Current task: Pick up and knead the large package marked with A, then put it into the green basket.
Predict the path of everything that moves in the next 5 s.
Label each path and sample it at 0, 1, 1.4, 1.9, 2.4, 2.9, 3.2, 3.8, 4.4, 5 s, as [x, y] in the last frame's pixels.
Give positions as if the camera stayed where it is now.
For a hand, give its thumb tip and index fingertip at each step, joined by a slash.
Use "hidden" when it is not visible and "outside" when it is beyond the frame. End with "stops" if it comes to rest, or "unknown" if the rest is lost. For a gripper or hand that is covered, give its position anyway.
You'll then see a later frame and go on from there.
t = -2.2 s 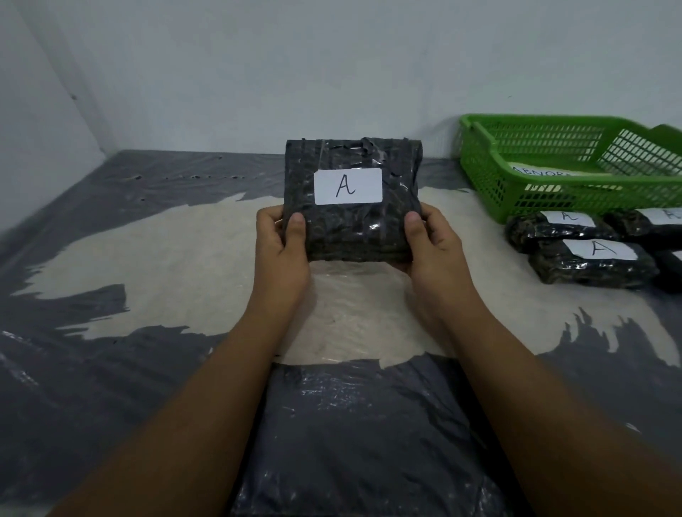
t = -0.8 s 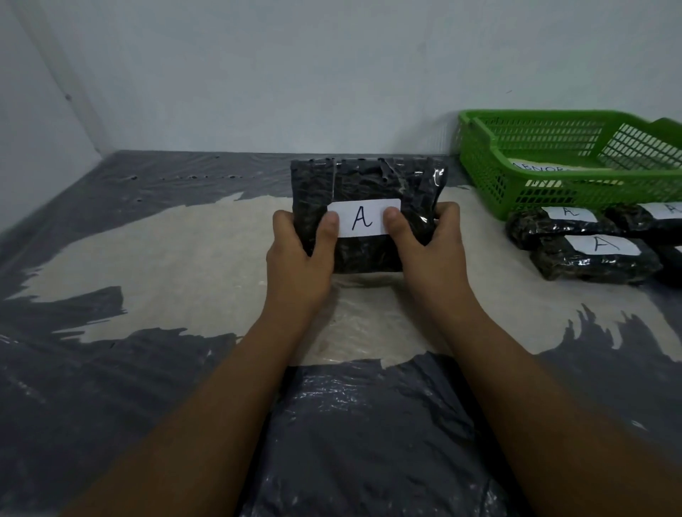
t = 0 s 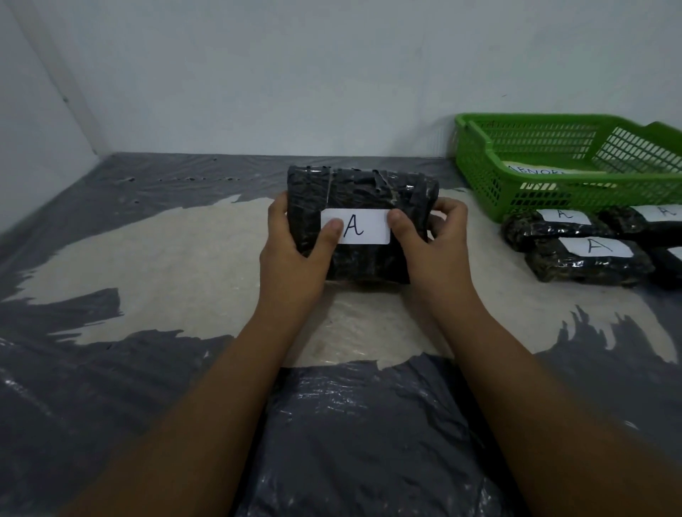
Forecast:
large black package marked A: [361, 224] [363, 232] [362, 237] [364, 221] [356, 210] [354, 217] [354, 226] [363, 237] [365, 228] [360, 227]
left hand: [334, 217]/[299, 186] [320, 202]/[307, 215] [304, 197]/[301, 226] [307, 197]/[295, 170] [351, 222]/[288, 180] [344, 218]/[288, 187] [342, 223]/[293, 198] [341, 216]/[304, 210] [305, 211]/[307, 189] [338, 226]/[300, 194]
right hand: [391, 212]/[417, 201] [398, 204]/[428, 190] [417, 197]/[421, 191] [401, 201]/[425, 188] [372, 218]/[410, 200] [365, 226]/[426, 171] [367, 223]/[415, 184] [386, 213]/[419, 204] [429, 202]/[421, 197] [377, 227]/[418, 186]

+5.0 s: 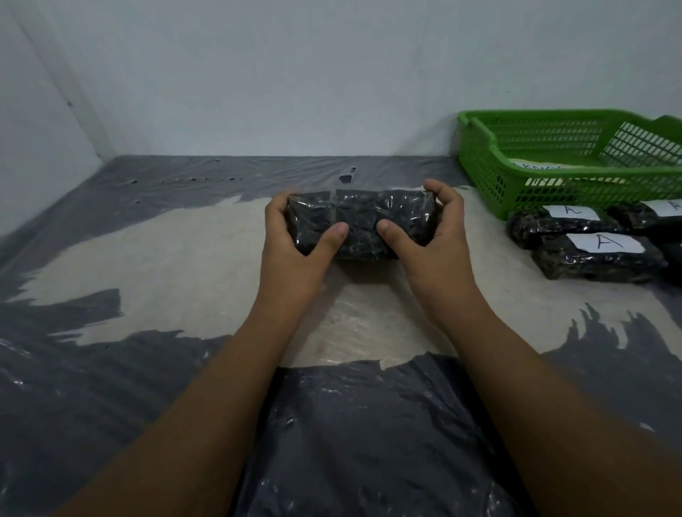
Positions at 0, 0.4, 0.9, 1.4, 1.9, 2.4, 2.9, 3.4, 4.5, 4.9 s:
large black package marked A: [361, 224] [360, 228] [353, 186] [356, 196] [363, 227] [357, 228] [364, 239] [361, 245] [336, 238] [357, 223]
left hand: [339, 223]/[300, 192] [318, 211]/[309, 206] [318, 219]/[309, 203] [337, 228]/[315, 207] [352, 255]/[331, 219] [347, 239]/[312, 205] [336, 218]/[321, 200] [318, 203]/[308, 188] [319, 263]/[264, 223] [297, 237]/[278, 209]
right hand: [379, 224]/[420, 182] [379, 214]/[401, 207] [389, 210]/[417, 194] [391, 222]/[412, 207] [382, 259]/[380, 229] [367, 246]/[397, 205] [385, 224]/[396, 199] [397, 195]/[397, 190] [352, 257]/[387, 227] [406, 232]/[413, 213]

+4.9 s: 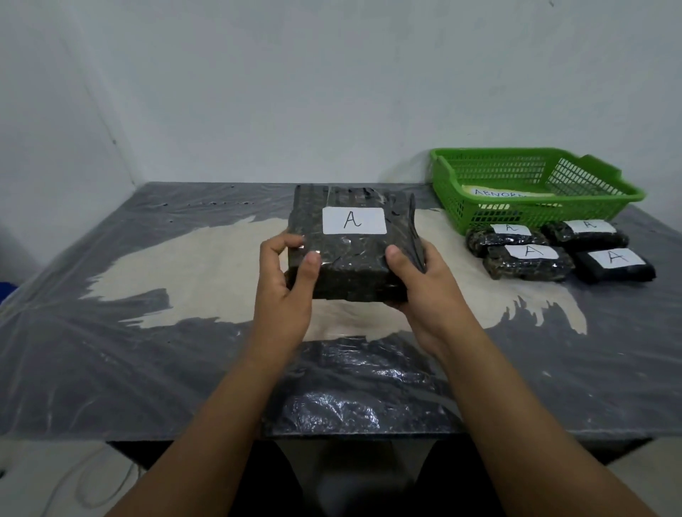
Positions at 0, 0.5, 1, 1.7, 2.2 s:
large black package marked A: [354, 243] [371, 222] [399, 218] [442, 180] [496, 129]
left hand: [319, 252]/[307, 235] [330, 220]/[336, 201] [360, 170]/[345, 161] [429, 132]/[406, 135] [458, 130]/[459, 141]
right hand: [385, 248]/[391, 236] [401, 221]/[405, 203] [434, 181]/[472, 164] [471, 178]/[494, 156] [522, 140]/[520, 138]

